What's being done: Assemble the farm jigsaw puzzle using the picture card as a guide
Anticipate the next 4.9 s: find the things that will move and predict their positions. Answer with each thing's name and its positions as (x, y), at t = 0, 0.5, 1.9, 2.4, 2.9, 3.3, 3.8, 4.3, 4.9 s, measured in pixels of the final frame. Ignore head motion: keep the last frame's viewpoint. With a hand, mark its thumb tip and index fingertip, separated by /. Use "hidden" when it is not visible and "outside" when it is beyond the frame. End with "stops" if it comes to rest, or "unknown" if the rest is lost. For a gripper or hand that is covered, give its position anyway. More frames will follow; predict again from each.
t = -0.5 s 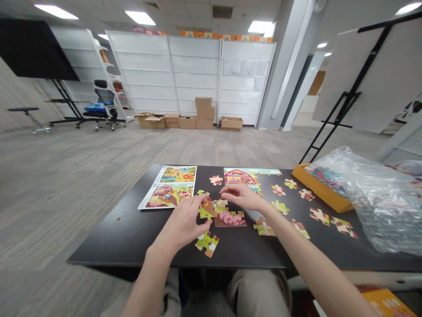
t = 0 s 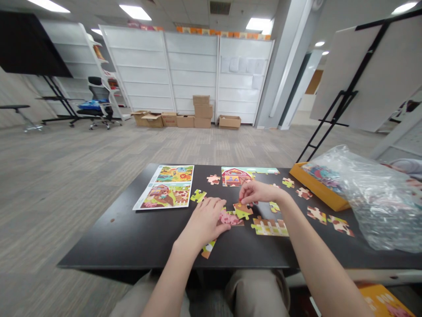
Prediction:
left hand: (228, 225)/(228, 203) (225, 225)/(226, 207) (191, 216)/(191, 218) (199, 211)/(199, 210) (230, 213)/(228, 205) (241, 208)/(235, 213) (223, 193)/(219, 200) (224, 192)/(221, 195) (193, 188)/(196, 184)
right hand: (241, 206)/(242, 202) (243, 199)/(245, 196) (243, 199)/(245, 195) (242, 183)/(245, 188) (271, 161)/(268, 174) (289, 168)/(288, 180) (323, 158)/(309, 172) (342, 191)/(339, 200) (278, 166)/(274, 173)

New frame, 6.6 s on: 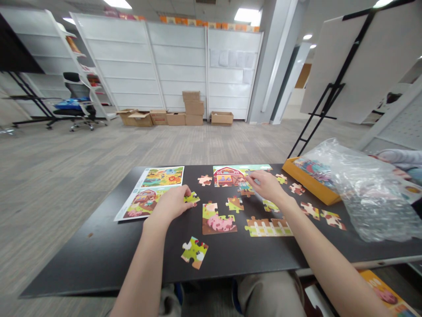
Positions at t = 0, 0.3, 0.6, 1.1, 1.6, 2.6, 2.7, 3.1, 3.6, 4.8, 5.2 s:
green grass puzzle piece: (192, 198) (198, 195) (223, 201) (235, 200) (230, 200) (194, 184) (185, 184) (187, 191) (190, 191) (192, 194) (213, 204)
green puzzle piece with white patches: (194, 252) (194, 252) (194, 252) (194, 252) (194, 252) (194, 252) (194, 252) (194, 252) (189, 252) (219, 205) (233, 199)
left hand: (193, 203)/(189, 198) (200, 202)/(197, 193) (219, 209)/(222, 195) (217, 208)/(222, 200) (222, 203)/(228, 189) (191, 190)/(190, 178) (184, 189)/(182, 178) (183, 196)/(186, 186) (183, 196)/(189, 184) (191, 200)/(191, 190) (213, 211)/(213, 199)
right hand: (247, 178)/(251, 185) (244, 178)/(248, 187) (233, 189)/(231, 192) (237, 194)/(239, 193) (233, 192)/(231, 190) (267, 169)/(265, 170) (264, 171)/(263, 172) (251, 178)/(250, 180) (181, 292)/(189, 258) (213, 215)/(212, 204) (231, 205)/(227, 197)

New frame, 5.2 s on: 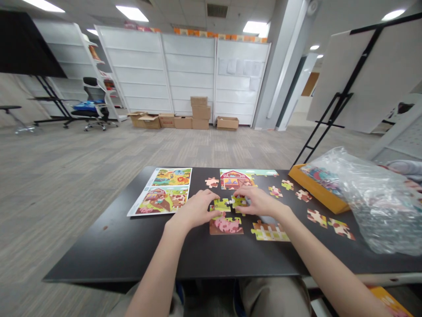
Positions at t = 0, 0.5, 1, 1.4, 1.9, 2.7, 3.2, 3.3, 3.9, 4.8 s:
pink pig puzzle section: (226, 225) (226, 225) (226, 225) (226, 225) (226, 225) (226, 225) (224, 228) (224, 228) (219, 227) (217, 227)
left hand: (220, 212)/(220, 200) (217, 216)/(218, 205) (217, 214)/(218, 207) (217, 214)/(218, 207) (217, 214)/(219, 205) (213, 209)/(215, 204) (220, 235)/(221, 205) (220, 235)/(221, 206) (215, 234)/(215, 205) (213, 233)/(213, 205)
right hand: (237, 207)/(234, 199) (234, 212)/(230, 204) (232, 214)/(226, 205) (232, 216)/(226, 206) (230, 216)/(225, 204) (237, 209)/(235, 200) (237, 215)/(235, 205) (238, 215)/(235, 204) (232, 216)/(231, 206) (233, 217)/(230, 207)

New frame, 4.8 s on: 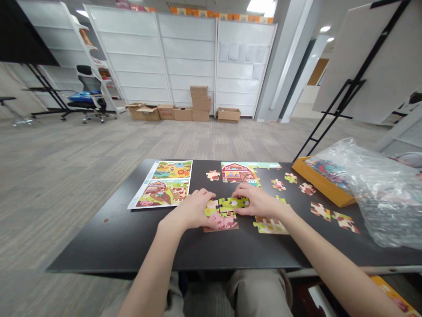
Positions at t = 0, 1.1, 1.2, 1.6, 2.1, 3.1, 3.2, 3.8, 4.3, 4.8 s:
brown and green puzzle piece: hidden hidden hidden hidden hidden (252, 196) (252, 196) (249, 196) (248, 196) (262, 189)
green grass puzzle piece: (226, 204) (233, 202) (234, 201) (229, 203) (227, 205) hidden hidden (217, 201) stops
green puzzle piece with white patches: (241, 203) (247, 201) (248, 200) (244, 203) (241, 204) (239, 201) (235, 199) stops
left hand: (216, 226)/(216, 199) (208, 225)/(209, 199) (209, 227)/(210, 199) (220, 217)/(219, 198) (229, 213)/(229, 203) (232, 206)/(232, 201) (229, 204)/(228, 199) (212, 195)/(218, 194) (214, 199)/(220, 201) (211, 200)/(215, 197)
right hand: (235, 210)/(233, 200) (244, 208)/(239, 199) (244, 207)/(241, 199) (239, 209)/(236, 200) (236, 212)/(233, 200) (253, 205)/(251, 195) (253, 206)/(251, 195) (253, 205)/(246, 194) (253, 204)/(244, 194) (267, 197)/(261, 188)

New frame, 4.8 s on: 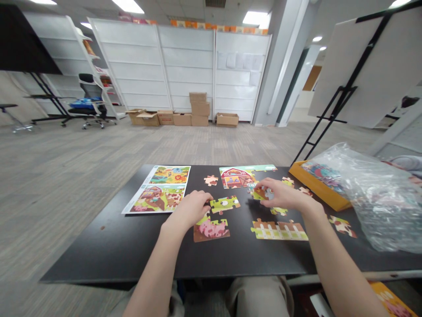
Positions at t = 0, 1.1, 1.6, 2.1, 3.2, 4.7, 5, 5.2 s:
brown and green puzzle piece: (259, 194) (277, 181) (289, 182) (290, 182) (271, 200) (297, 205) stops
left hand: (208, 206)/(212, 202) (206, 202)/(208, 199) (207, 204)/(208, 201) (206, 201)/(208, 203) (208, 221)/(209, 209) (223, 211)/(224, 204) stops
right hand: (264, 201)/(258, 192) (276, 188)/(272, 180) (294, 188)/(290, 182) (289, 188)/(287, 184) (269, 208)/(267, 196) (297, 197)/(299, 197) (302, 189)/(301, 191) (310, 185)/(308, 185)

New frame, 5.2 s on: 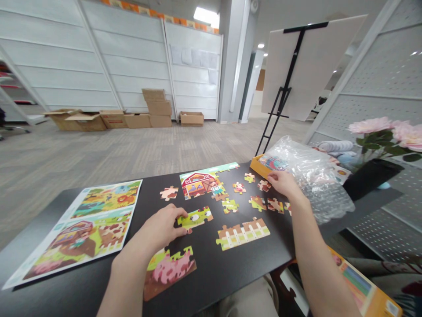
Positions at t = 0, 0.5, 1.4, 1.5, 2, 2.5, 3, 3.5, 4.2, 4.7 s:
pink pig puzzle section: (169, 269) (169, 269) (191, 268) (192, 268) (196, 264) (192, 266) stops
left hand: (186, 229)/(187, 220) (182, 230)/(183, 225) (189, 281)/(190, 263) (191, 281)/(191, 261) (195, 279)/(195, 258) (188, 280)/(190, 263) (189, 265)/(191, 252) (187, 228)/(187, 219) (192, 223)/(194, 216) (193, 221)/(194, 216)
right hand: (267, 178)/(266, 178) (244, 192)/(243, 192) (224, 262)/(217, 248) (224, 262)/(217, 248) (225, 267)/(218, 248) (234, 255)/(226, 242) (237, 232)/(232, 223) (245, 169)/(245, 172) (270, 158)/(268, 168) (257, 204)/(256, 195)

